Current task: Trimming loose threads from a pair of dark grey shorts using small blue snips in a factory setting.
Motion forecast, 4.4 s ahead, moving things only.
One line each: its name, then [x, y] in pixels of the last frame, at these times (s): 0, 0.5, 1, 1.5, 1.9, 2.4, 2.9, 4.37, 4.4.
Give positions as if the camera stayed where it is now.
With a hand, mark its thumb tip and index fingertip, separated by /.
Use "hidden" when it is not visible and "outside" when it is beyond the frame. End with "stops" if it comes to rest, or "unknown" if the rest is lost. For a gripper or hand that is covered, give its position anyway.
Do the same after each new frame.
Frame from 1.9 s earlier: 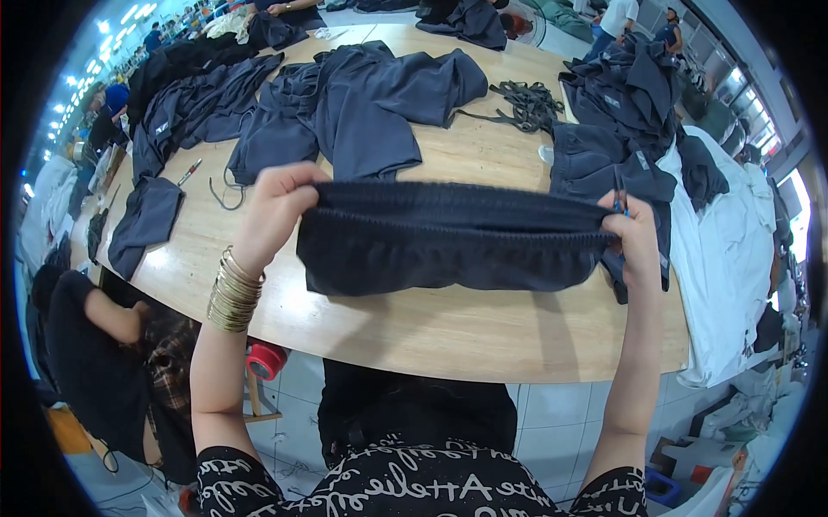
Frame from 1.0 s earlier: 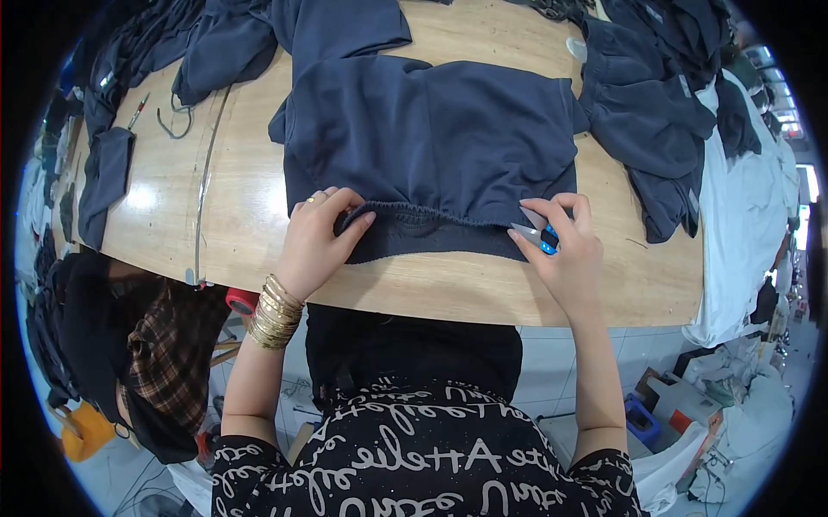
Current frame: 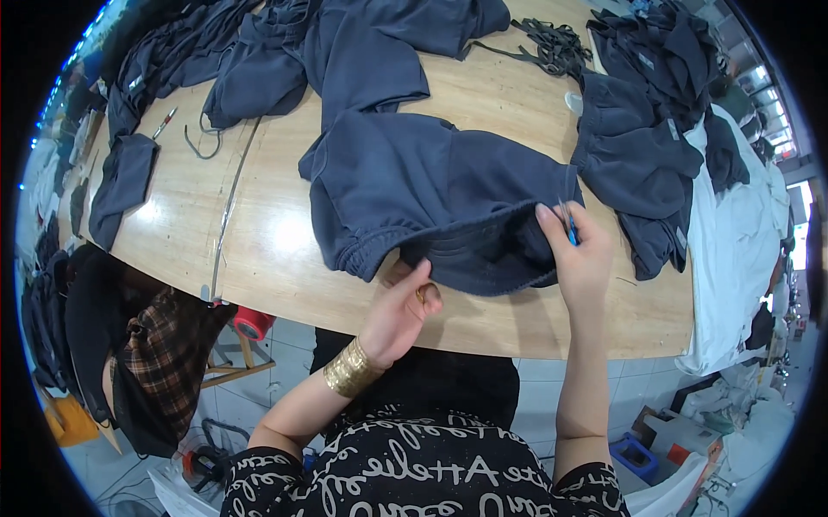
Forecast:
dark grey shorts: [433, 200] [437, 232] [450, 229] stops
small blue thread snips: [568, 225] [568, 277] [507, 350] [502, 349] [500, 348] [501, 348] [511, 343] [522, 331] [522, 329]
left hand: [416, 262]/[420, 265] [437, 295]/[456, 302] [448, 296]/[464, 281] [455, 316]/[466, 282] [459, 323]/[465, 284] unknown
right hand: [542, 205]/[559, 233] [539, 260]/[542, 254] [491, 348]/[479, 361] [488, 348]/[477, 362] [487, 346]/[474, 362] [488, 345]/[477, 362] [502, 340]/[484, 354] [494, 349]/[522, 313] [494, 349]/[522, 313]

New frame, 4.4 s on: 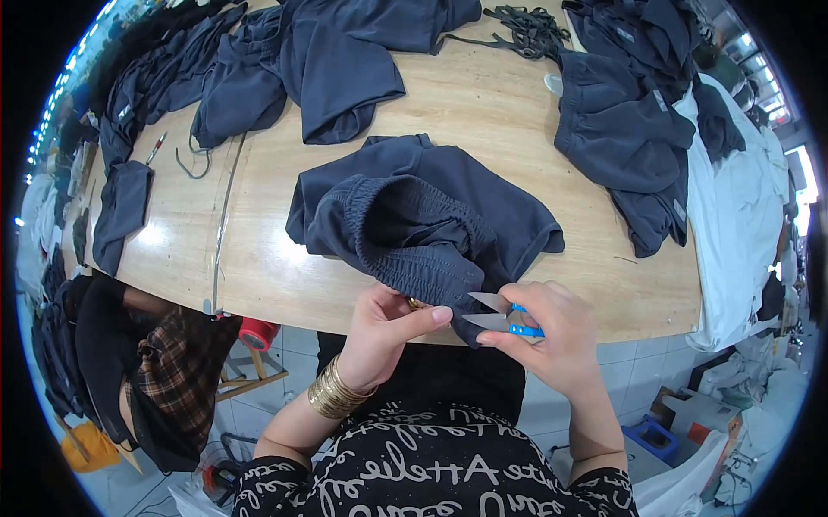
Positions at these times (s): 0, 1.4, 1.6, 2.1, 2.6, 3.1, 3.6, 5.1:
small blue thread snips: [507, 317] [530, 295] [527, 296] [494, 311] stops
left hand: [442, 316]/[442, 282] [441, 310]/[440, 277] [426, 296]/[430, 265] [432, 295]/[440, 277] [438, 294]/[442, 285] [436, 293]/[436, 296] [439, 295]/[441, 290] [436, 296]/[433, 294]
right hand: [481, 338]/[506, 300] [498, 309]/[521, 287] [488, 315]/[510, 283] [474, 323]/[499, 293] [479, 318]/[504, 293] stops

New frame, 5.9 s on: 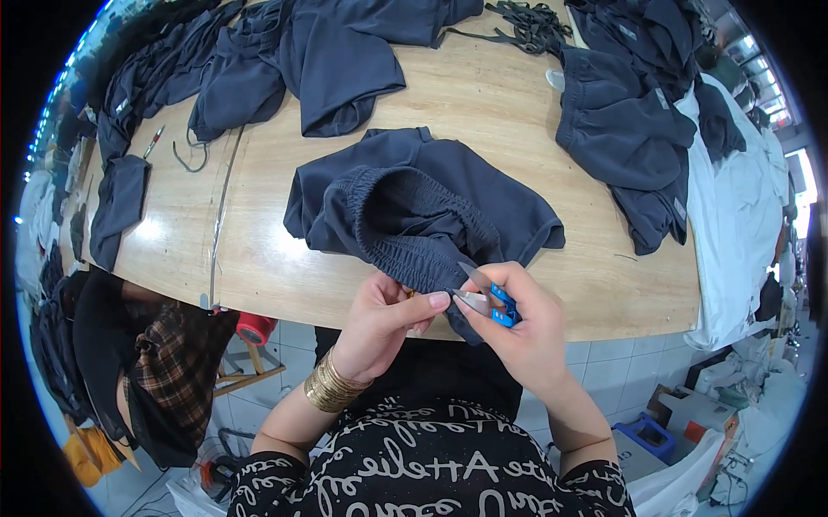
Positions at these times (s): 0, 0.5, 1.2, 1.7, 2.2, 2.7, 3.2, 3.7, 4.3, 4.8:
dark grey shorts: [420, 216] [418, 218] [419, 217] [419, 219] [419, 219] [420, 218] [421, 218] [420, 220] [417, 219] [411, 234]
small blue thread snips: [492, 301] [510, 300] [495, 305] [501, 301] [510, 298] [499, 296] [515, 292] [497, 295] [511, 287] [553, 268]
left hand: [443, 295]/[438, 292] [441, 295]/[436, 290] [441, 296]/[437, 286] [437, 298]/[437, 295] [436, 297]/[439, 297] [433, 292]/[433, 301] [426, 290]/[444, 275] [436, 306]/[440, 277] [436, 309]/[440, 277] [386, 328]/[390, 320]
right hand: [461, 310]/[476, 285] [477, 300]/[488, 276] [470, 323]/[493, 295] [479, 308]/[504, 293] [486, 306]/[508, 289] [478, 302]/[500, 286] [487, 298]/[508, 286] [474, 305]/[499, 284] [476, 298]/[507, 271] [525, 265]/[541, 253]

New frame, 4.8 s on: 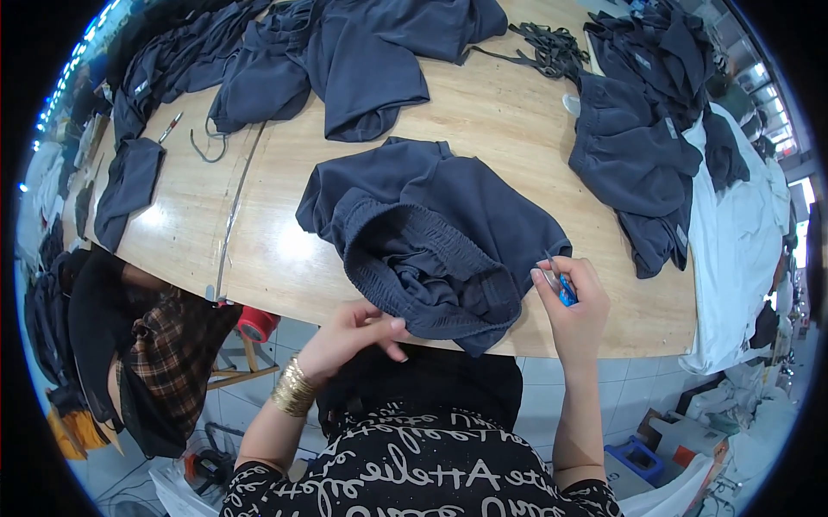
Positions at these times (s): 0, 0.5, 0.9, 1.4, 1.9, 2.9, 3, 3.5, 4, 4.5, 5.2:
dark grey shorts: [427, 243] [431, 241] [447, 252] [456, 291] [452, 269] [442, 262] [440, 260] [442, 253] stops
small blue thread snips: [560, 284] [523, 256] [658, 229] [684, 259] [668, 236] [555, 262] [552, 264] [528, 274] [517, 289] [512, 292] [508, 292]
left hand: [397, 332]/[400, 325] [363, 214]/[364, 203] [287, 179]/[323, 189] [267, 185]/[303, 205] [282, 169]/[314, 182] [467, 267]/[478, 249] [466, 274]/[471, 261] [463, 275]/[466, 275] [460, 279]/[460, 279] stops
right hand: [534, 280]/[550, 269] [492, 262]/[496, 247] [628, 217]/[616, 216] [651, 246]/[641, 246] [633, 221]/[624, 228] [515, 261]/[520, 257] [511, 269]/[519, 260] [491, 272]/[508, 252] [496, 302]/[521, 269] [493, 303]/[516, 273] [495, 303]/[513, 279]

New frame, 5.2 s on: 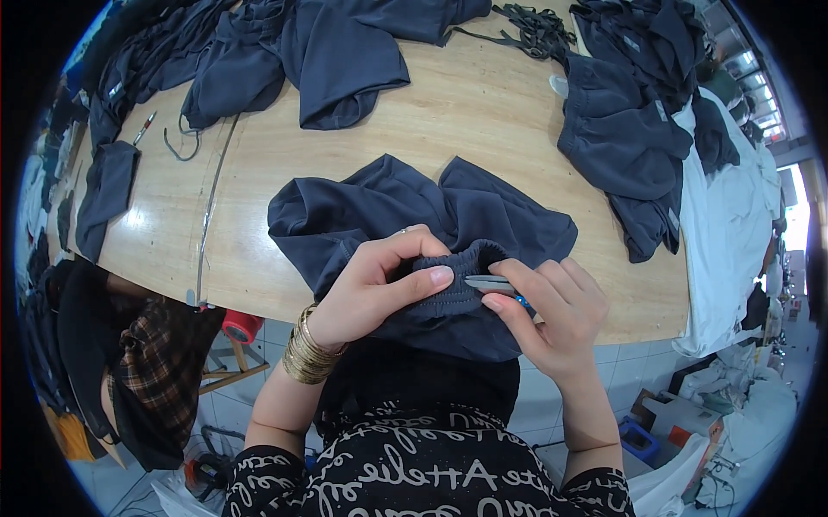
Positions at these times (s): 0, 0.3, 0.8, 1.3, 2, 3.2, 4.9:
dark grey shorts: [424, 248] [424, 249] [421, 250] [423, 257] [427, 252] [431, 253] [405, 251]
small blue thread snips: [501, 287] [500, 294] [525, 283] [561, 268] [531, 321] [504, 308] [517, 305]
left hand: [448, 277]/[450, 277] [450, 276]/[451, 276] [452, 278]/[454, 277] [423, 308]/[422, 286] [448, 300]/[449, 288] [451, 318]/[444, 299] [405, 248]/[414, 220]
right hand: [487, 299]/[506, 274] [486, 306]/[506, 278] [482, 301]/[504, 270] [498, 268]/[504, 260] [486, 313]/[493, 291] [478, 327]/[488, 282] [468, 295]/[484, 277]

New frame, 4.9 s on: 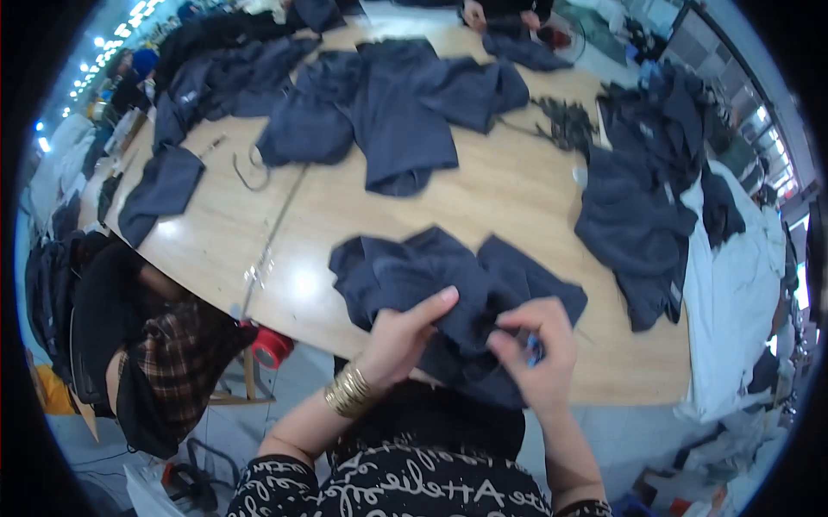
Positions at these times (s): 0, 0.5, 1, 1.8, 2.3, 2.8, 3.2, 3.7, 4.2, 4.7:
small blue thread snips: [532, 346] [528, 336] [518, 336] [524, 335] [513, 337] [525, 334] [516, 340] [519, 342] [516, 340] [502, 364]
left hand: [454, 297]/[461, 280] [455, 315]/[455, 282] [462, 314]/[461, 286] [465, 318]/[469, 289] [467, 318]/[466, 290] [470, 321]/[469, 293] [472, 321]/[473, 293] [474, 322]/[477, 294] [476, 324]/[482, 301] [471, 327]/[477, 325]
right hand: [495, 338]/[509, 323] [493, 335]/[508, 315] [502, 341]/[520, 324] [501, 340]/[523, 325] [501, 345]/[521, 327] [505, 339]/[525, 323] [506, 344]/[526, 330] [508, 349]/[530, 333] [508, 348]/[528, 330] [486, 361]/[500, 334]

